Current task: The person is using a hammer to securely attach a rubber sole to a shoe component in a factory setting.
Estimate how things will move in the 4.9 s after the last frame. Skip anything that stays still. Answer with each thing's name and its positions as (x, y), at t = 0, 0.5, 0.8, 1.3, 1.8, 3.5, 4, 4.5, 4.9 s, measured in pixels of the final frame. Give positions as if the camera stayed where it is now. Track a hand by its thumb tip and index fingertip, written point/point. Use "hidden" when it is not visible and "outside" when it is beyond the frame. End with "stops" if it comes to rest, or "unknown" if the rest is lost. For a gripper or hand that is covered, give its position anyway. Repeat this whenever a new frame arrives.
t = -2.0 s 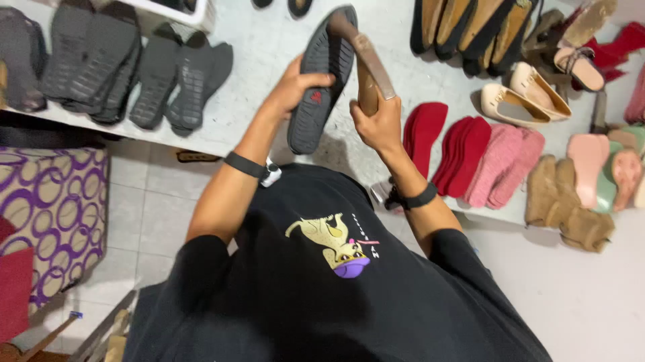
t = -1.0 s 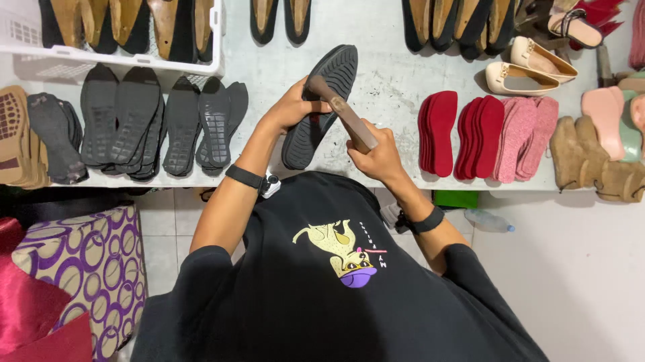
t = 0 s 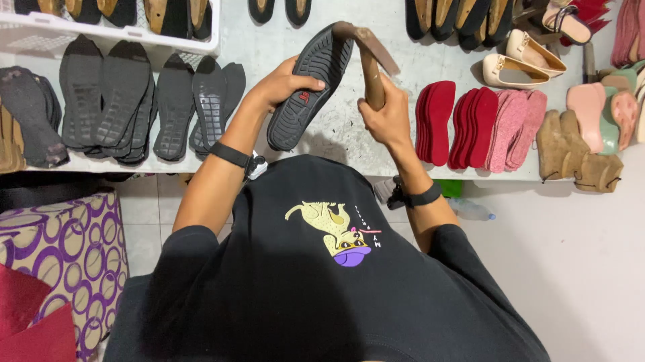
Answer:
black shoe with ribbed rubber sole: (308, 86) (305, 80) (304, 76) (300, 71) (299, 58) hidden hidden (305, 69) (316, 72)
hammer with wooden handle: (370, 62) (376, 63) (373, 77) (368, 88) (356, 99) (348, 117) (336, 124) (335, 114) (340, 113)
left hand: (321, 86)/(323, 70) (315, 81)/(318, 63) (314, 77)/(317, 55) (310, 70)/(307, 46) (305, 50)/(297, 25) unknown
right hand: (361, 98)/(369, 95) (363, 101)/(371, 97) (358, 111)/(366, 108) (355, 120)/(362, 115) (347, 125)/(353, 112) (354, 143)/(352, 127) (350, 146)/(353, 140) (346, 139)/(351, 132) (350, 138)/(357, 134)

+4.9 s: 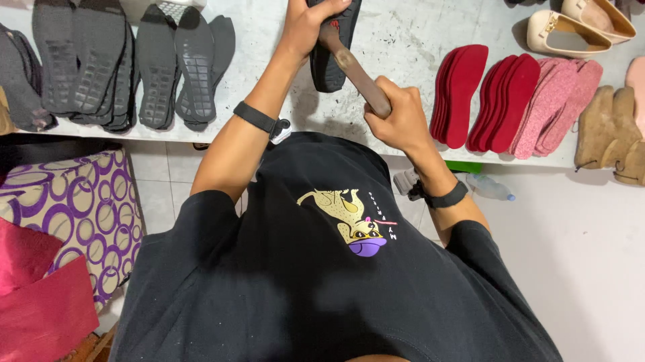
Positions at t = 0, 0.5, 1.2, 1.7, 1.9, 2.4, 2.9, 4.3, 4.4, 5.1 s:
black shoe with ribbed rubber sole: (337, 22) (333, 13) (327, 11) (333, 20) (330, 18) (331, 26) (335, 33) (340, 46) (339, 44) (334, 46)
hammer with wooden handle: (360, 76) (354, 99) (374, 87) (366, 79) (384, 72) (413, 40) (426, 10) (377, 65) (374, 59) (405, 38)
left hand: (340, 4)/outside outside outside (343, 8)/outside (336, 5)/outside (341, 19)/outside (344, 33)/(354, 11) (351, 43)/outside (350, 43)/(359, 1) (346, 45)/(355, 17)
right hand: (369, 107)/(377, 103) (366, 121)/(371, 113) (373, 118)/(378, 103) (374, 110)/(379, 106) (379, 107)/(381, 85) (395, 81)/(405, 53) (402, 51)/(413, 50) (380, 97)/(391, 94) (378, 96)/(390, 93) (389, 78)/(402, 73)

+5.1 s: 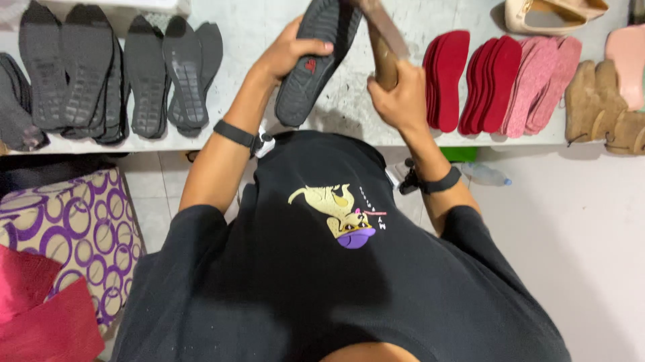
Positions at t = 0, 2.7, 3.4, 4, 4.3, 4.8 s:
black shoe with ribbed rubber sole: (315, 52) hidden (325, 37) (318, 39) (323, 46) (323, 51)
hammer with wooden handle: (383, 38) (345, 105) (348, 96) (369, 82) (384, 56) (358, 54)
right hand: (371, 78)/(384, 72) (356, 132)/(360, 127) (353, 119)/(356, 111) (366, 111)/(368, 89) (374, 92)/(378, 74) (365, 94)/(372, 85)

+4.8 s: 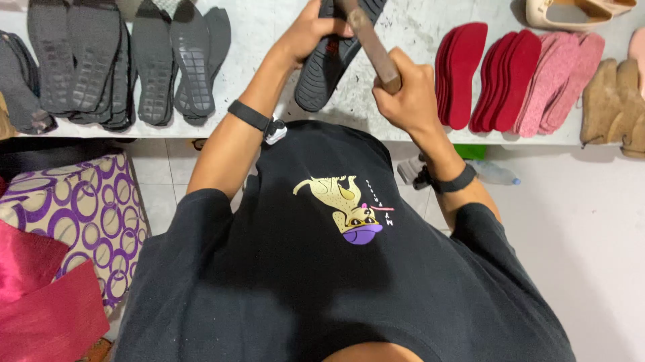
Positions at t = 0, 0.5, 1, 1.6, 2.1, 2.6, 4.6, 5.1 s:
black shoe with ribbed rubber sole: (336, 40) (335, 55) (327, 46) (332, 42) (329, 43) (322, 30) stops
hammer with wooden handle: (373, 44) (413, 34) (418, 34) (400, 13) (396, 20) (400, 31) (351, 82) (349, 72)
left hand: (346, 38)/(352, 13) (346, 52)/(354, 17) (338, 41)/(347, 15) (340, 35)/(349, 11) (336, 34)/outside (328, 13)/outside (315, 4)/(316, 3) (324, 11)/outside
right hand: (379, 86)/(386, 77) (394, 54)/(403, 41) (393, 58)/(403, 53) (371, 7)/outside (372, 46)/(382, 31) (373, 69)/(382, 58) (362, 114)/(367, 108) (360, 107)/(367, 102)

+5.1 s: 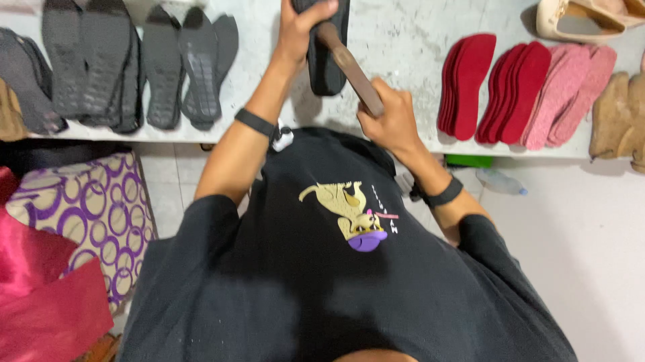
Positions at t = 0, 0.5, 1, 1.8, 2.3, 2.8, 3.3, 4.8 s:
black shoe with ribbed rubber sole: (329, 26) (323, 24) (338, 8) (344, 16) (337, 27) (334, 32) (332, 46) (328, 56)
hammer with wooden handle: (353, 70) (406, 25) outside outside (391, 1) (372, 24) (364, 49) (407, 37)
left hand: (329, 9)/outside (327, 1)/outside outside (357, 8)/outside (348, 20)/(353, 3) (348, 26)/(353, 6) (341, 44)/(350, 33) (339, 52)/(347, 41)
right hand: (363, 105)/(370, 101) (366, 53)/(384, 41) (343, 23)/outside (360, 26)/outside (365, 39)/outside (366, 62)/(367, 27) (377, 80)/(381, 75) (389, 68)/(395, 52)

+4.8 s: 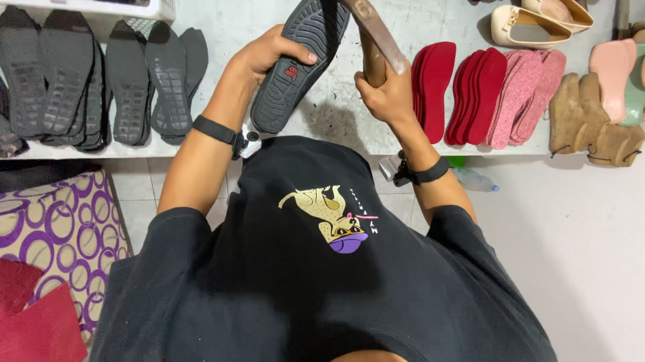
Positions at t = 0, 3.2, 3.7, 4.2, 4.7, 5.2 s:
black shoe with ribbed rubber sole: (298, 60) hidden hidden hidden (298, 33) (299, 22)
hammer with wooden handle: (374, 40) (320, 86) (332, 99) (348, 76) (349, 72) (329, 84)
right hand: (359, 70)/(363, 55) (335, 114)/(338, 107) (344, 126)/(349, 121) (357, 108)/(363, 100) (365, 104)/(368, 95) (348, 114)/(349, 101)

